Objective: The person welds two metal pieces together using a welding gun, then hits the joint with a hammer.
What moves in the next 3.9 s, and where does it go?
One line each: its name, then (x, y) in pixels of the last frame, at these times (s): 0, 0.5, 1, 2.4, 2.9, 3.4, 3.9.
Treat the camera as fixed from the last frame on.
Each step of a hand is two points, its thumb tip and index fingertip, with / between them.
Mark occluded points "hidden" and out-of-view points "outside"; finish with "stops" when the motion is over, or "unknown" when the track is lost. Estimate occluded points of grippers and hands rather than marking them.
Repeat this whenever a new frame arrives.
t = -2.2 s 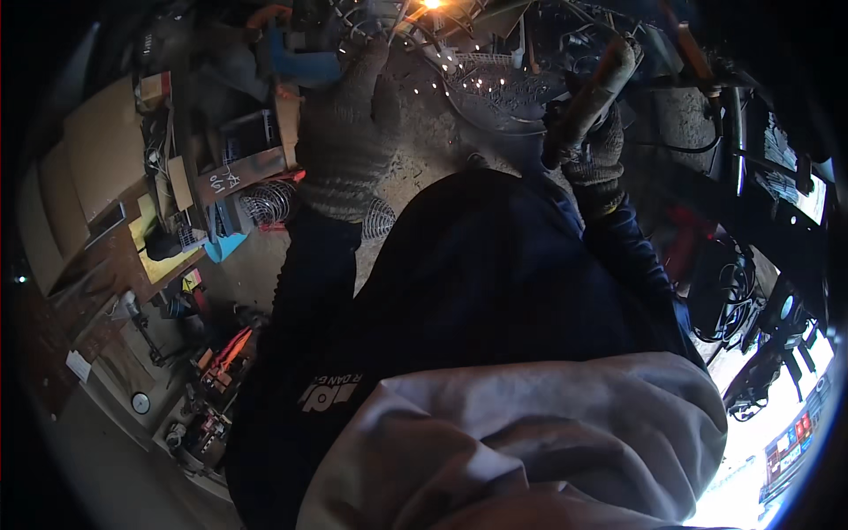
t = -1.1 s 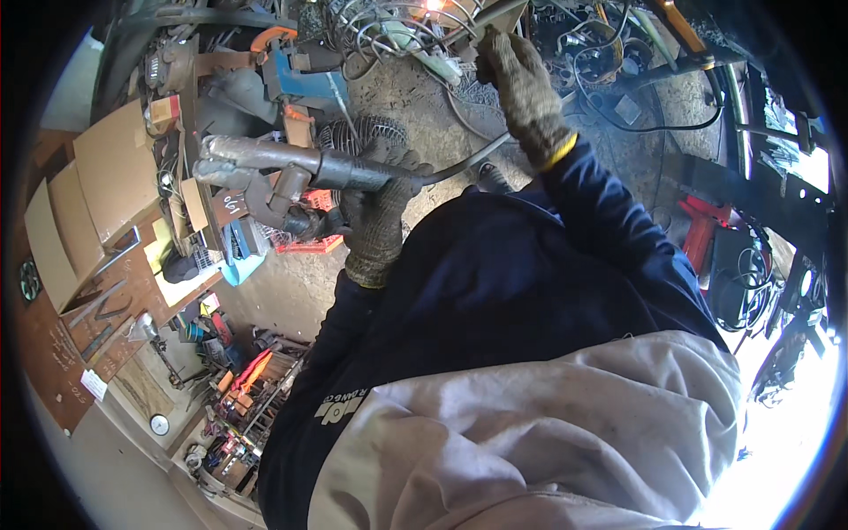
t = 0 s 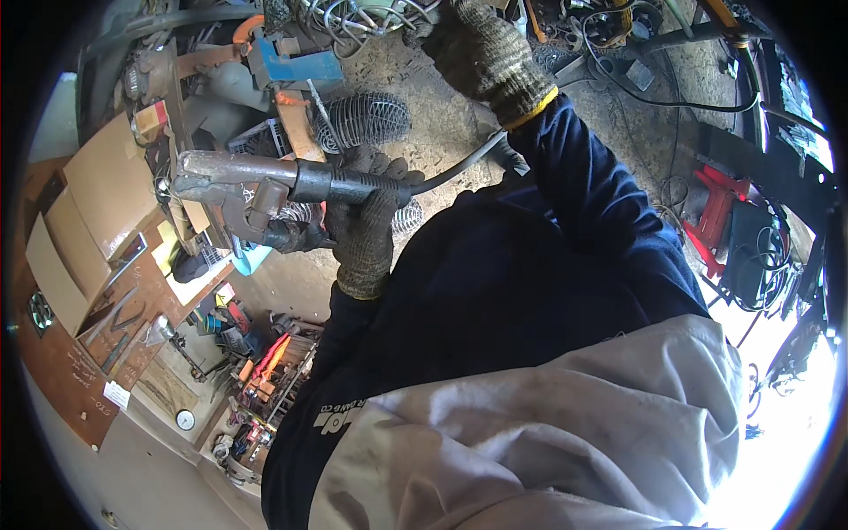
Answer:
welding electrode holder: (272, 179) (274, 172) (264, 171) (258, 161) (260, 174) (265, 178) (258, 185)
thin metal rod: (323, 114) (330, 105) (320, 104) (312, 95) (312, 113) (319, 119) (300, 126)
domed wire cage frame: (371, 13) (374, 7) (376, 6) (381, 3) (374, 8) (379, 11) outside
left hand: (395, 194)/(368, 154) (398, 189)/(369, 146) (389, 186)/(358, 144) (373, 181)/(350, 139) (376, 191)/(349, 150) (380, 195)/(353, 153) (372, 200)/(343, 155)
right hand: (443, 17)/outside (450, 3)/outside (450, 9)/outside (433, 46)/(460, 6) (447, 33)/outside (446, 40)/(442, 20) (483, 29)/(454, 32)

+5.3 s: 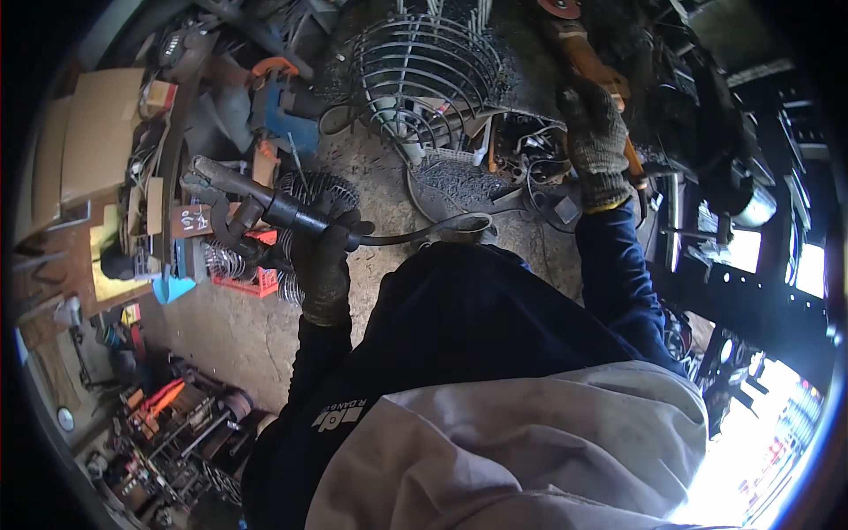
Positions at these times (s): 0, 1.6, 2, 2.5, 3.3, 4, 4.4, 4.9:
welding electrode holder: (258, 201) (255, 150) (319, 150) (267, 147) (264, 131) (256, 216) (245, 216) (228, 148)
thin metal rod: (297, 162) (330, 132) (378, 158) (341, 142) (347, 118) (302, 172) (285, 158) (285, 120)
domed wire cage frame: (424, 79) (424, 79) (424, 79) (414, 104) (405, 99) stops
left hand: (336, 230)/(326, 200) (326, 221)/(328, 185) (343, 244)/(354, 217) (315, 232)/(321, 200) (324, 211)/(329, 176) (331, 218)/(333, 206) (327, 216)/(318, 199) (283, 197)/(290, 166)
right hand: (565, 92)/(568, 79) (393, 189)/(389, 172) (417, 174)/(425, 162) (437, 140)/(435, 138) (445, 168)/(443, 166) outside outside outside

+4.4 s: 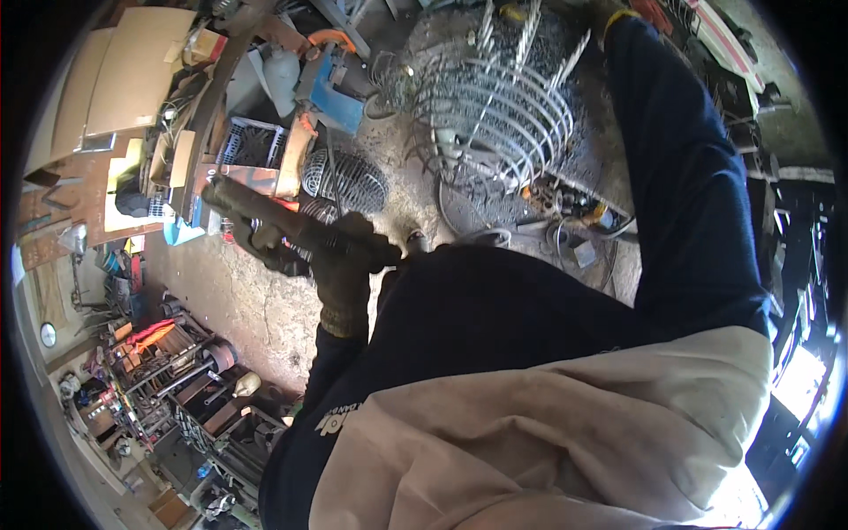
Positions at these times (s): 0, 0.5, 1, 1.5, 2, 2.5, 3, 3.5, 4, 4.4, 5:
welding electrode holder: (281, 225) (272, 145) (289, 117) (295, 140) (299, 123) stops
small steel hammer: hidden (607, 178) (494, 250) (479, 215) (444, 223) (498, 210) (480, 218) (436, 230) (444, 232) (475, 212) (444, 229)
thin metal rod: (333, 172) (340, 129) (371, 108) (379, 128) (386, 115) (383, 112) (386, 113) (380, 111) stops
left hand: (366, 245)/(359, 222) (323, 211)/(336, 179) (332, 191)/(346, 152) (338, 208)/(355, 175) (346, 196)/(362, 158) stops
right hand: outside (678, 85)/(667, 67) (473, 260)/(496, 250) (472, 232)/(491, 215) (458, 234)/(476, 218) (492, 231)/(506, 216) (484, 235)/(495, 217) (457, 238)/(473, 214) (461, 240)/(474, 217) (484, 229)/(498, 211) (474, 232)/(482, 212)

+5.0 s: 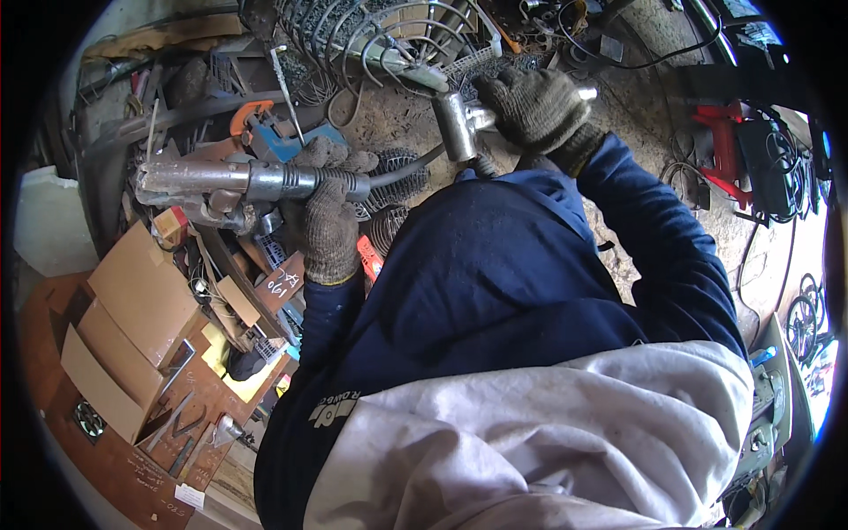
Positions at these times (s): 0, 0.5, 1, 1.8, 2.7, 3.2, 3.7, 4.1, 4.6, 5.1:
welding electrode holder: (238, 180) (237, 179) (245, 186) (241, 177) (247, 188) (248, 182) (249, 184) (250, 184) (252, 196) (257, 206)
small steel hammer: (473, 121) (480, 65) (528, 107) (532, 110) (468, 62) (474, 97) (492, 107) (495, 86) outside hidden
thin metal rod: (288, 95) (289, 93) (289, 100) (287, 94) (289, 103) (290, 98) (291, 99) (289, 101) (286, 113) (287, 117)
left hand: (338, 181)/(321, 144) (333, 179)/(315, 148) (340, 188)/(322, 147) (334, 183)/(290, 143) (343, 187)/(325, 149) (344, 182)/(327, 143) (343, 185)/(325, 146) (345, 184)/(328, 145) (344, 187)/(326, 154) (363, 198)/(338, 155)
right hand: (499, 96)/(485, 72) (506, 91)/(501, 66) (539, 125)/(545, 113) (535, 132)/(544, 123) (482, 74)/(478, 51) (490, 98)/(489, 76) (505, 118)/(504, 97) (505, 99)/(505, 79) outside outside

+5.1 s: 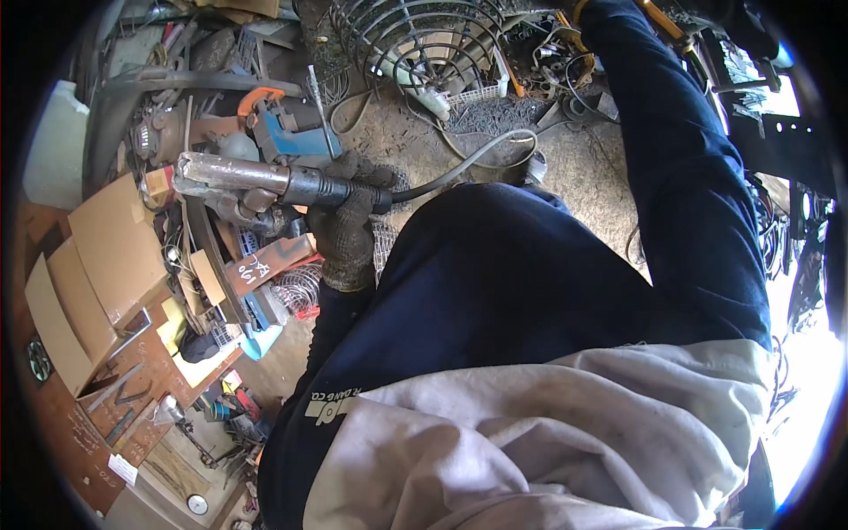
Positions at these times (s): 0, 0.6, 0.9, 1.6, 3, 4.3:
welding electrode holder: (272, 182) (445, 138) (544, 167) (617, 239) (564, 189) (636, 190)
thin metal rod: (321, 110) (501, 101) hidden hidden hidden (432, 88)
left hand: (368, 199)/(354, 157) (479, 226)/(480, 200) (523, 253)/(532, 209) (601, 297)/(626, 252) (559, 264)/(561, 212) (423, 143)/(414, 106)
right hand: outside (475, 221)/(491, 158) (533, 250)/(538, 198) (590, 291)/(600, 238) (540, 253)/(553, 206) (604, 211)/(624, 189)

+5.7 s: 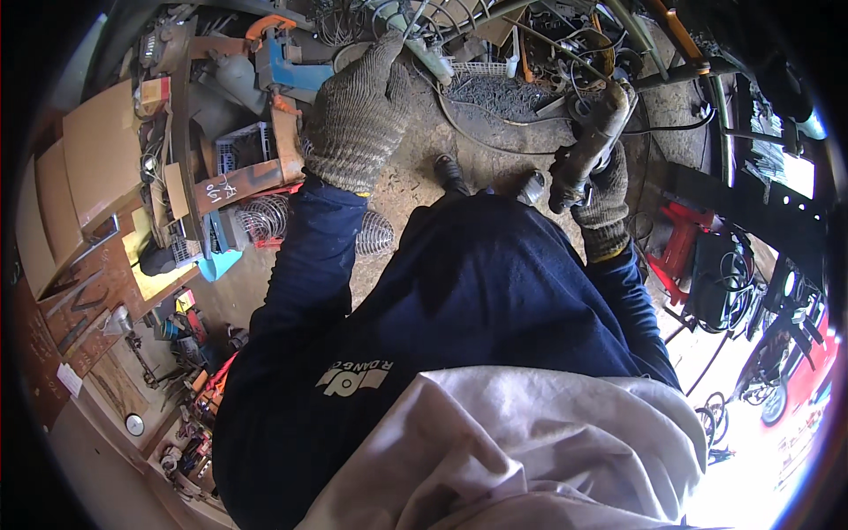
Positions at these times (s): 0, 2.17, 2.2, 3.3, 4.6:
welding electrode holder: (594, 143) (552, 103) (552, 102) (550, 106) (539, 112)
right hand: (572, 157)/(581, 134) (525, 124)/(534, 94) (523, 125)/(536, 93) (524, 129)/(545, 91) (542, 118)/(543, 99)

